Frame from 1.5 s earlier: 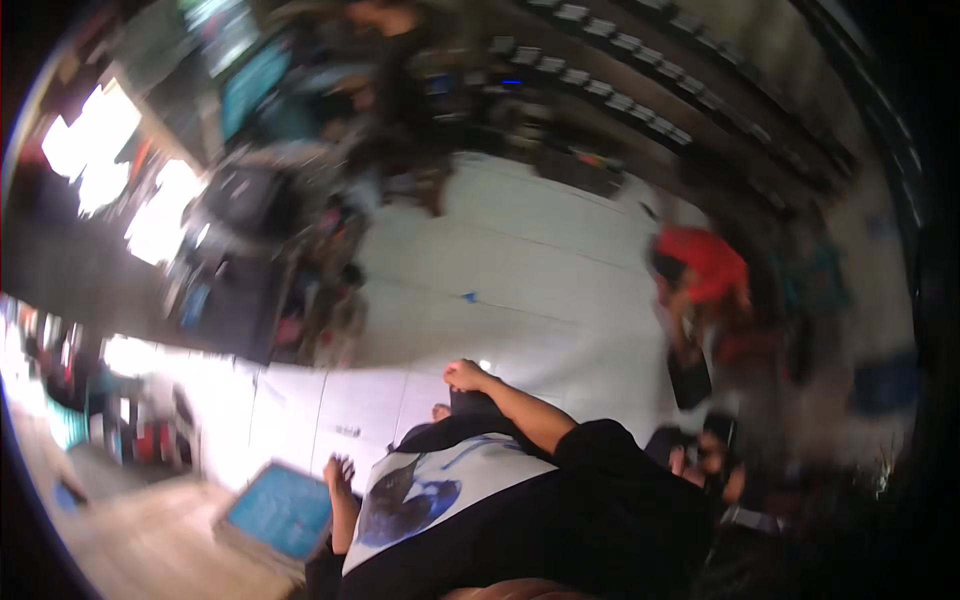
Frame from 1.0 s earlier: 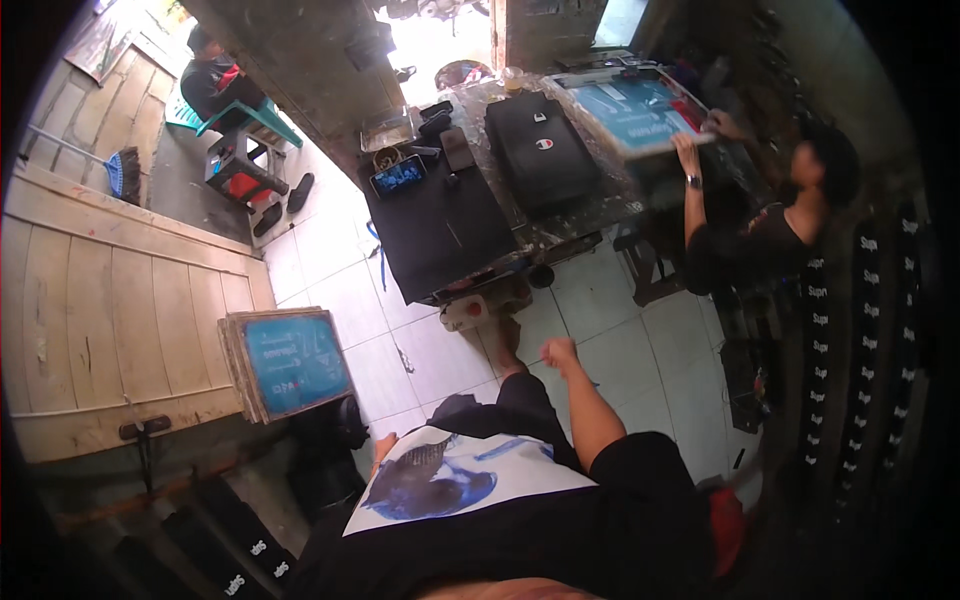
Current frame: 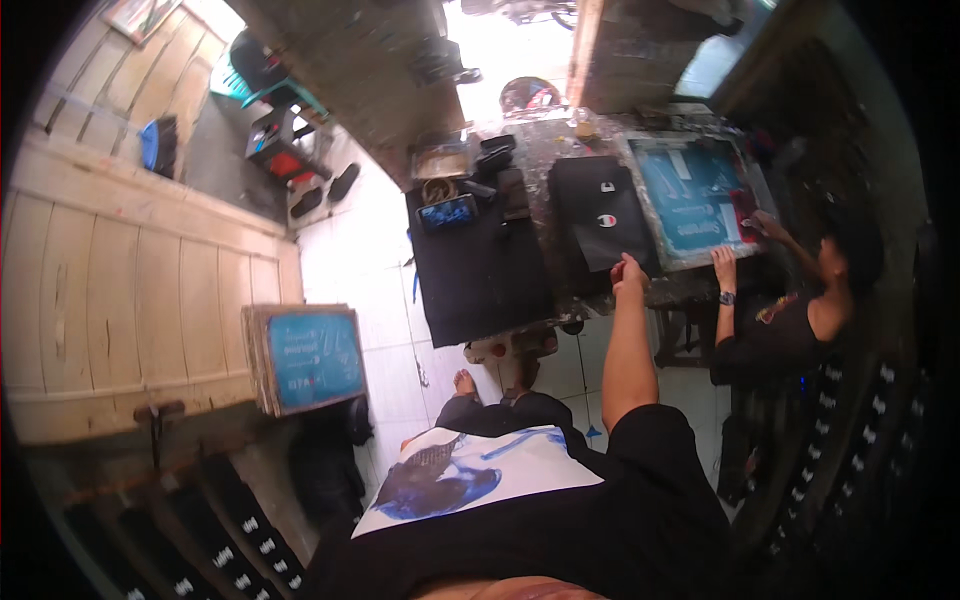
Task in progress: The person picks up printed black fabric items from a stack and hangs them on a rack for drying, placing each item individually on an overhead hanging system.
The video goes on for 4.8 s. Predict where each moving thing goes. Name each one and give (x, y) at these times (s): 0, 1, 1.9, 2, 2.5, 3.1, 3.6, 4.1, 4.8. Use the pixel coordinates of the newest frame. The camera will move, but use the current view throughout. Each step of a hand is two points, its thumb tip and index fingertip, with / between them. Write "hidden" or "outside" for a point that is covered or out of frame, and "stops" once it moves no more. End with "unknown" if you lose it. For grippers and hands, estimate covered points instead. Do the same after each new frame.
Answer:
black fabric piece with logo: (609, 232) (550, 372) (477, 272) (457, 290) (422, 301) (525, 269) (535, 465) outside outside
black fabric piece with logo: hidden (615, 224) (615, 224) (615, 224) (608, 230) (686, 440) (470, 591) outside outside
left hand: (422, 435)/(422, 437) (534, 315)/(547, 301) (449, 273)/(450, 268) (417, 275)/(429, 275) (373, 285)/(391, 284) (484, 255)/(499, 235) (539, 429)/(559, 436) (524, 598)/(517, 595) outside
right hand: (625, 249)/(627, 259) (564, 418)/(562, 426) (648, 301)/(641, 295) (648, 291)/(638, 289) (649, 251)/(649, 257) (673, 420)/(677, 414) (479, 590)/(488, 594) outside unknown

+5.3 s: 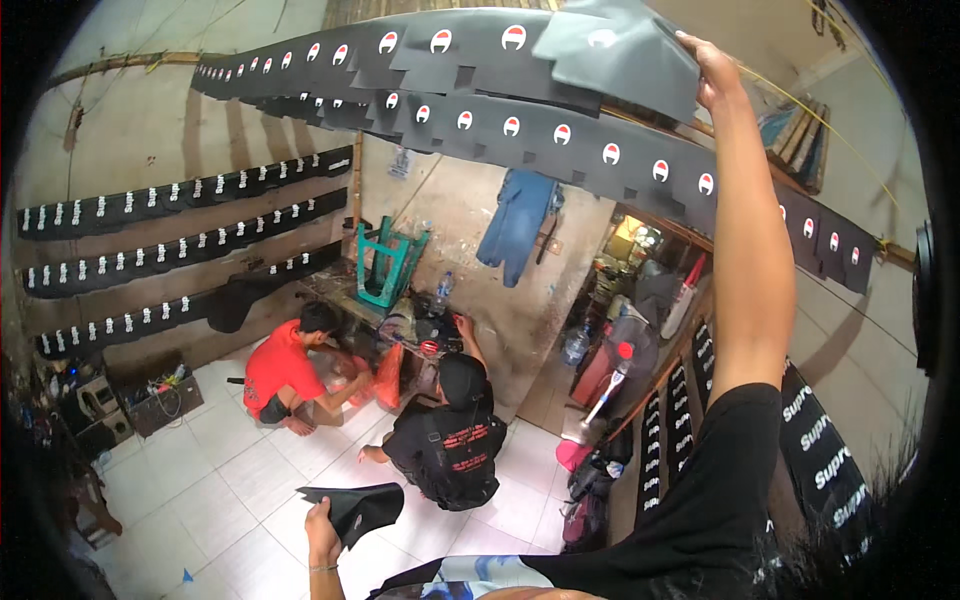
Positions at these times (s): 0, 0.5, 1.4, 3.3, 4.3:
black fabric piece with logo: (360, 510) (371, 507) (395, 533) hidden hidden
left hand: (325, 499)/(333, 506) (337, 500)/(348, 504) (284, 539)/(300, 542) unknown
right hand: (678, 31)/(668, 31) (704, 142)/(691, 143) (411, 512)/(437, 502) outside unknown

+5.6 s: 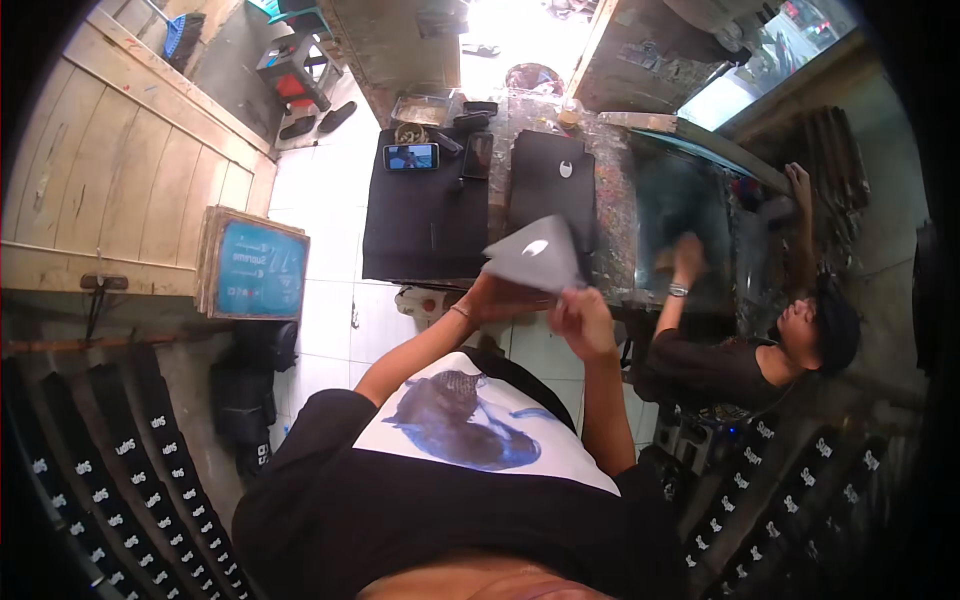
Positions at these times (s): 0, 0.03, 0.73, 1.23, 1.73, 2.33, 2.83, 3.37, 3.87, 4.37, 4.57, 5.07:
black fabric piece with logo: (537, 255) (531, 268) (369, 295) (351, 343) (367, 307) (286, 268) (284, 254) (285, 262) (293, 264) (327, 239) stops
left hand: (512, 250)/(547, 261) (508, 248)/(543, 259) (314, 294)/(340, 275) (296, 337)/(321, 323) (303, 292)/(332, 290) (229, 260)/(251, 248) (220, 249)/(242, 236) (224, 253)/(245, 240) (236, 255)/(256, 243) (265, 222)/(296, 217) (272, 219)/(304, 217) (276, 221)/(308, 216)
right hand: (572, 293)/(569, 306) (567, 306)/(564, 319) (525, 296)/(522, 299) (538, 368)/(536, 369) (549, 361)/(548, 360) (455, 382)/(455, 389) (427, 369)/(432, 368) (431, 366)/(459, 361) (433, 365)/(455, 359) (427, 360)/(466, 357) (428, 356)/(459, 356) (426, 363)/(446, 365)

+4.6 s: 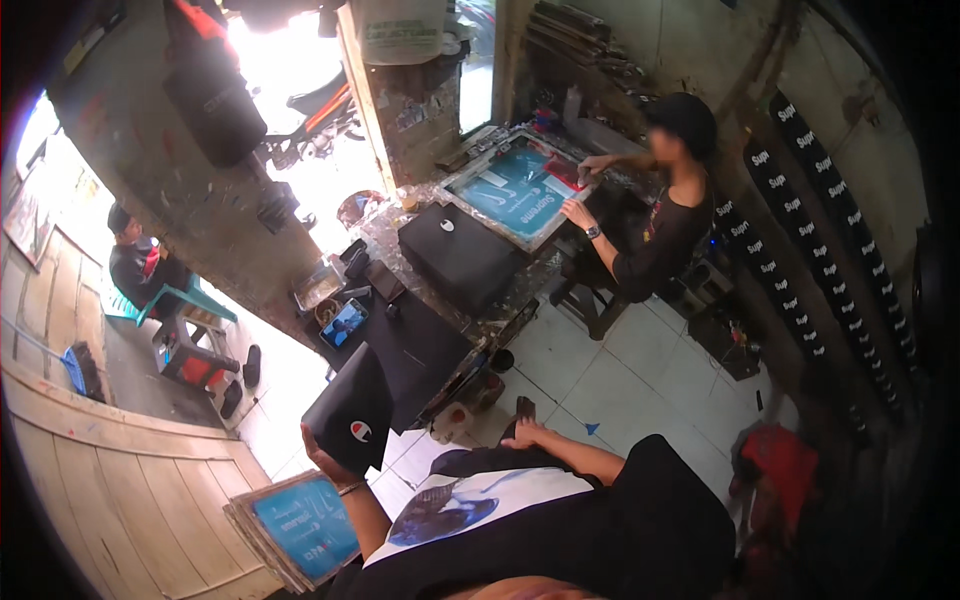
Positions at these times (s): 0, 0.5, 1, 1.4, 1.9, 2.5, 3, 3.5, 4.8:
black fabric piece with logo: (351, 412) (350, 412) (357, 405) (362, 399) (405, 379) (402, 386) (383, 425) (360, 428) (612, 515)
black fabric piece with logo: hidden hidden hidden hidden (482, 204) (482, 204) (482, 204) (498, 231) outside
right hand: (499, 435)/(516, 414) (503, 443)/(516, 432) (510, 441)/(525, 421) (530, 417)/(546, 400) (548, 369)/(556, 369) (524, 262)/(519, 267) (493, 246)/(495, 257) (529, 227)/(534, 227) outside

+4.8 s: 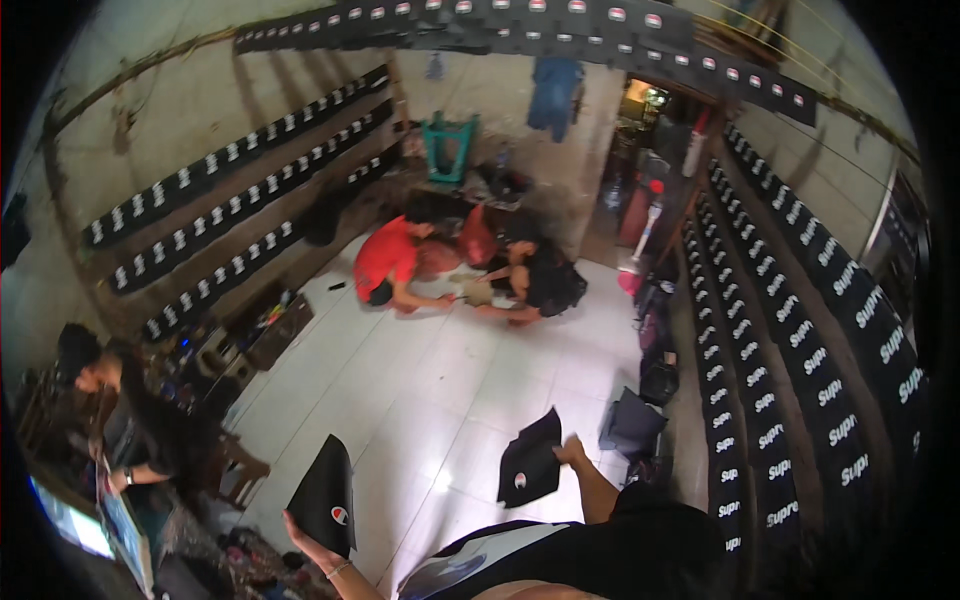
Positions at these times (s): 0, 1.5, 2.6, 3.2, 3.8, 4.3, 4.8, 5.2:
black fabric piece with logo: (326, 498) (540, 291) (557, 287) (641, 223) (738, 19) (730, 32) hidden hidden
black fabric piece with logo: (531, 462) (709, 22) (698, 40) (698, 40) (698, 40) (698, 40) hidden hidden
left hand: (291, 506)/(307, 491) (510, 282)/(523, 284) (528, 277)/(544, 276) (544, 262)/(562, 269) (562, 266)/(571, 268) (574, 267)/(584, 268) (513, 429)/(513, 433) (499, 508)/(507, 504)
right hand: (560, 449)/(569, 448) (739, 17)/(736, 12) (620, 240)/(614, 244) (652, 208)/(649, 210) (759, 24)/(757, 22) (765, 31)/(769, 29) (613, 214)/(610, 212) (490, 361)/(491, 364)

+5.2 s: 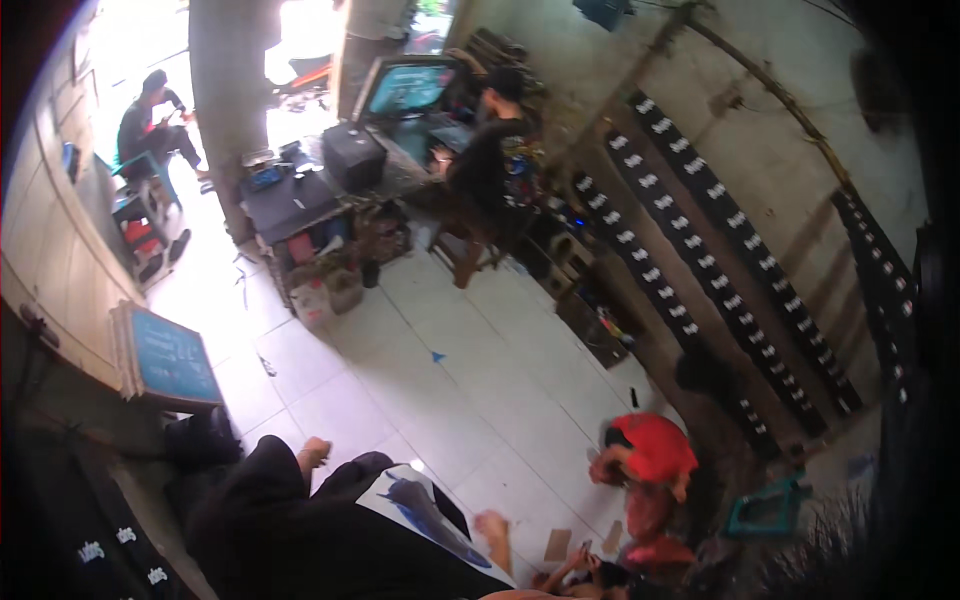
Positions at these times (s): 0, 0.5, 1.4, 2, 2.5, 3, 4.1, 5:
black fabric piece with logo: hidden hidden (357, 151) (357, 151) (357, 151) (369, 155) (330, 166) (298, 173)
black fabric piece with logo: hidden hidden hidden hidden hidden (433, 137) (433, 137) (358, 173)
left hand: (329, 444)/(329, 454) (355, 401)/(359, 411) (388, 384)/(396, 391) (379, 345)/(380, 361) (335, 306)/(340, 317) (372, 340)/(368, 347) (291, 188)/(304, 191) (273, 170)/(278, 172)
right hand: (493, 512)/(488, 512) (495, 412)/(493, 415) (458, 301)/(456, 305) (443, 242)/(444, 246) (382, 152)/(387, 174) (393, 158)/(394, 166) (344, 166)/(345, 172) (388, 165)/(389, 170)

